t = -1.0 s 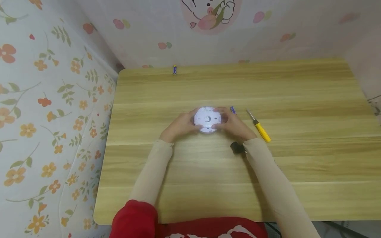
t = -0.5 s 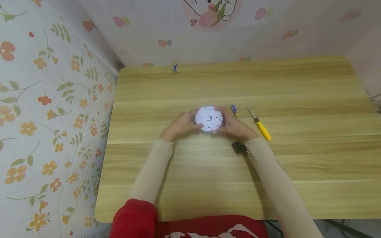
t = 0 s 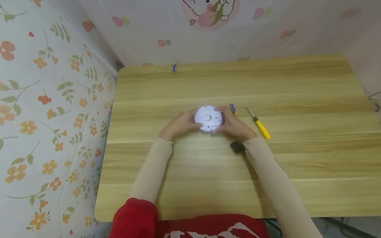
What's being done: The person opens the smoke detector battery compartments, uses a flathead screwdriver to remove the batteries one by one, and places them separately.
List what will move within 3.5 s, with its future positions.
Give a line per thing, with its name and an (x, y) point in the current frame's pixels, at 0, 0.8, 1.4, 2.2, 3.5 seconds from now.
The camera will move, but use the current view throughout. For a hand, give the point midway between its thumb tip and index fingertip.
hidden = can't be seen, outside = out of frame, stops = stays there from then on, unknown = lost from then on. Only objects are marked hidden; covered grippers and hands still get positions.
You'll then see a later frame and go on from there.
left hand: (204, 116) (205, 118) (205, 117) (200, 114) (199, 128)
right hand: (216, 121) (216, 120) (216, 120) (219, 109) (221, 125)

